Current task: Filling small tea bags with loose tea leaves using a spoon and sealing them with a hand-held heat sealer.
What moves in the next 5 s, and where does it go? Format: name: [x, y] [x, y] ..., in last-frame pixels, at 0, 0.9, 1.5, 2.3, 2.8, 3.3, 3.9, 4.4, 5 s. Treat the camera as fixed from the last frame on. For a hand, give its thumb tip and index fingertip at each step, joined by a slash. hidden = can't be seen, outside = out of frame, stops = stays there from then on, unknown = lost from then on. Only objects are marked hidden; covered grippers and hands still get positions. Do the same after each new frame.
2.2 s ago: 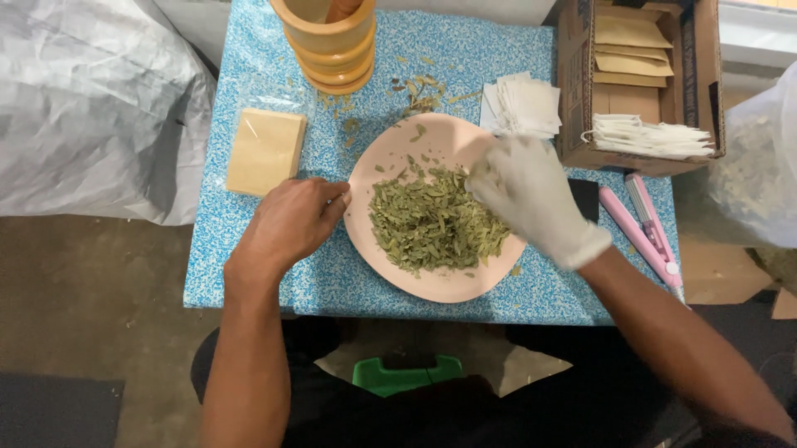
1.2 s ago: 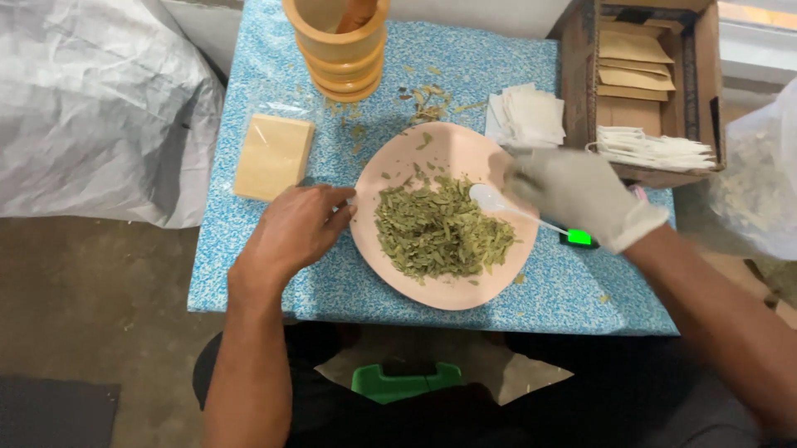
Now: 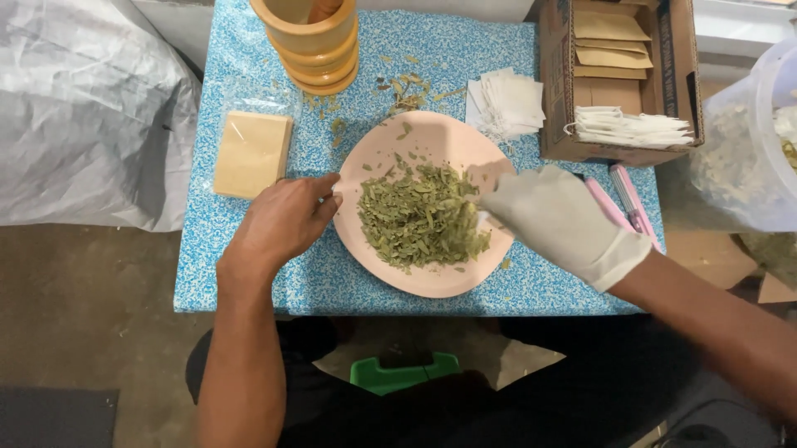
white plastic spoon: [483, 218] [467, 167] [458, 198] [418, 211] [505, 223] [439, 241] [443, 186] [395, 195] [443, 211]
right hand: [507, 196]/[503, 213] [501, 140]/[503, 157] [467, 196]/[474, 187] [475, 185]/[462, 206] [567, 198]/[556, 215] [457, 231]/[451, 225] [467, 180]/[461, 188] [422, 167]/[418, 178] [469, 199]/[466, 208]

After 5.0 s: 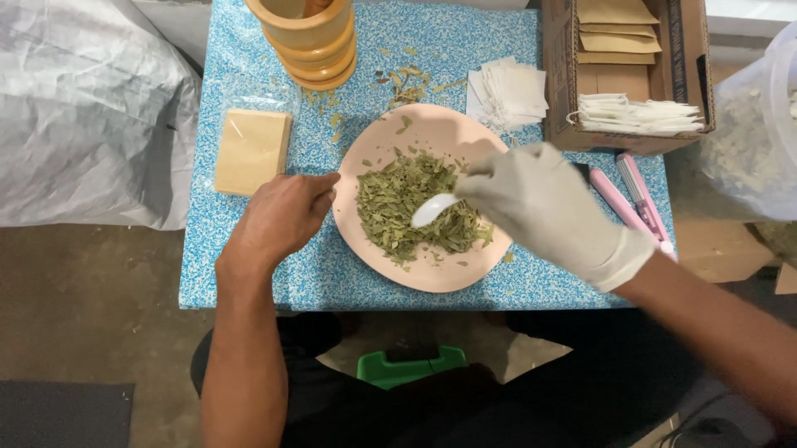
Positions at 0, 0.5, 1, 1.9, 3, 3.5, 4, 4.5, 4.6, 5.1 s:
white plastic spoon: [442, 204] [428, 229] [495, 178] [479, 181] stops
left hand: [323, 196]/[340, 179] [325, 195]/[340, 176] [329, 201]/[339, 149] [338, 235]/[343, 160] [338, 190]/[341, 144] [342, 193]/[335, 157] [343, 186]/[341, 193] [375, 172]/[337, 195] [378, 169]/[342, 195] [382, 170]/[356, 190]
right hand: [470, 192]/[467, 201] [457, 204]/[447, 217] [522, 185]/[521, 175] [457, 248]/[477, 228] [483, 195]/[505, 208] [423, 84]/[437, 97] [491, 110]/[483, 108] [545, 110]/[557, 94] [539, 118]/[542, 81] [549, 85]/[548, 100]

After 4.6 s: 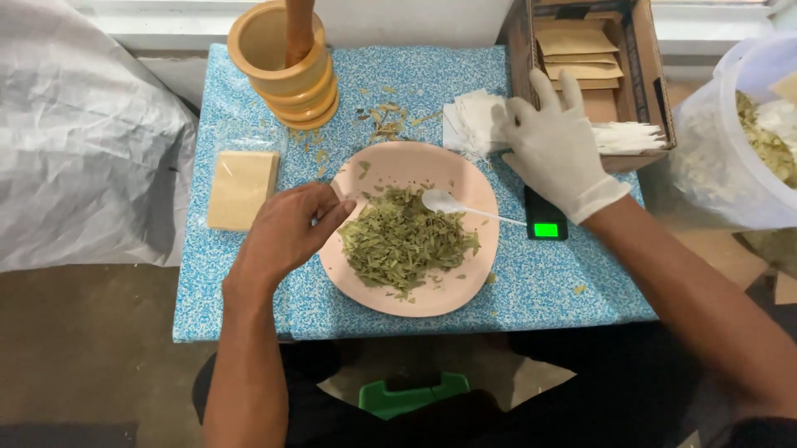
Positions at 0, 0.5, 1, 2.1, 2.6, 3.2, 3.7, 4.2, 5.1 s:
small white drawstring tea bag: hidden [485, 119] [485, 119] [440, 211] [434, 216] [432, 209] [425, 223] [425, 223] [362, 205]
left hand: [354, 202]/[322, 228] [358, 203]/[335, 222] [378, 186]/[375, 182] [421, 207]/[436, 183] [422, 214]/[435, 191] [428, 225]/[441, 173] [430, 243]/[448, 179] [449, 250]/[441, 199] [387, 222]/[365, 194]
right hand: [509, 145]/[508, 111] [516, 114]/[517, 128] [482, 124]/[488, 125] [463, 206]/[461, 200] [455, 217]/[445, 202] [449, 209]/[433, 200] [437, 227]/[451, 224] [436, 229]/[433, 224] [481, 216]/[478, 198]

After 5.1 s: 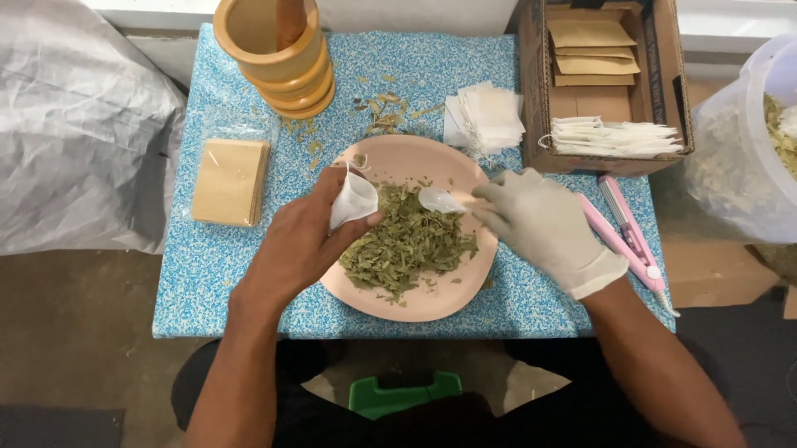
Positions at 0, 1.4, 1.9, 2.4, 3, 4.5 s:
white plastic spoon: [455, 204] [453, 235] [459, 225] [469, 226] [450, 224] [438, 246]
small white drawstring tea bag: [352, 202] [359, 222] [376, 237] [402, 249] [411, 242] [366, 221]
left hand: [377, 222]/[355, 190] [383, 243]/[346, 231] [393, 258]/[365, 244] [413, 272]/[394, 250] [432, 264]/[403, 243] [398, 239]/[388, 209]
right hand: [479, 217]/[477, 198] [467, 228]/[465, 227] [471, 221]/[467, 212] [490, 223]/[481, 213] [489, 202]/[497, 234] [455, 235]/[459, 241]

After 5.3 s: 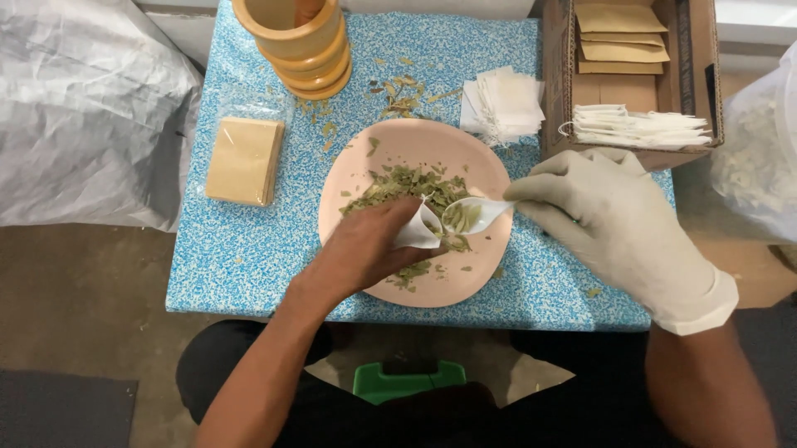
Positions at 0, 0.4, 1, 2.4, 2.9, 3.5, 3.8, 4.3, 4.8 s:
white plastic spoon: [486, 210] [480, 211] [481, 180] [488, 196] [483, 215] [467, 207] [467, 204] [489, 194] [447, 237]
small white drawstring tea bag: [418, 229] [436, 227] [413, 206] [412, 213] [438, 232] [431, 225] [431, 223] [422, 218] [385, 194]
left hand: [434, 254]/[417, 227] [461, 246]/[429, 226] [443, 218]/[420, 195] [441, 232]/[431, 210] [460, 254]/[427, 239] [454, 241]/[435, 207] [452, 240]/[424, 217] [444, 236]/[428, 207] [415, 202]/[402, 182]
right hand: [523, 210]/[504, 195] [512, 190]/[501, 205] [502, 184]/[505, 166] [522, 193]/[509, 185] [515, 207]/[501, 199] [507, 194]/[504, 204] [505, 196]/[495, 196] [514, 188]/[515, 184] [468, 234]/[474, 229]

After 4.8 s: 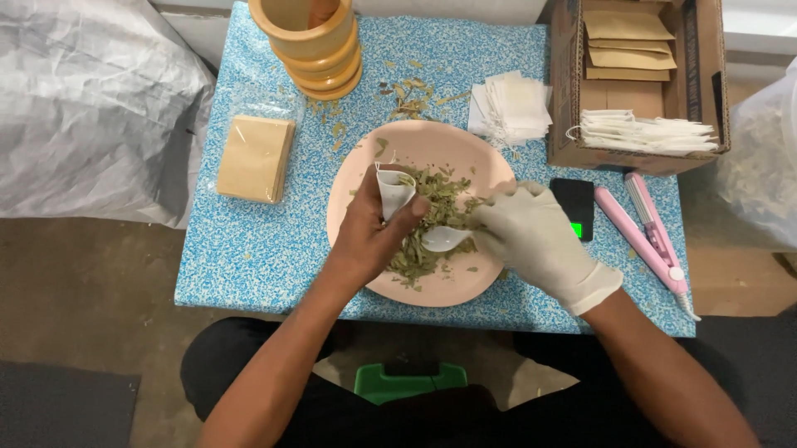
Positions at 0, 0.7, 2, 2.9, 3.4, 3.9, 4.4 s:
white plastic spoon: [457, 235] [446, 236] [446, 236] [446, 236] [452, 238] [466, 246] [446, 256]
small white drawstring tea bag: [395, 193] [442, 206] [462, 202] [455, 198] [363, 153] [371, 170] [382, 187]
left hand: [424, 201]/[412, 182] [473, 233]/[455, 177] [436, 201]/[441, 188] [437, 207]/[444, 194] [344, 158]/[352, 144] [358, 165]/[350, 157] [365, 172]/[382, 182]
right hand: [475, 235]/[481, 230] [470, 198]/[473, 187] [478, 194]/[479, 189] [482, 196]/[477, 178] [487, 233]/[488, 222] [498, 245]/[497, 244] [480, 244]/[486, 256]

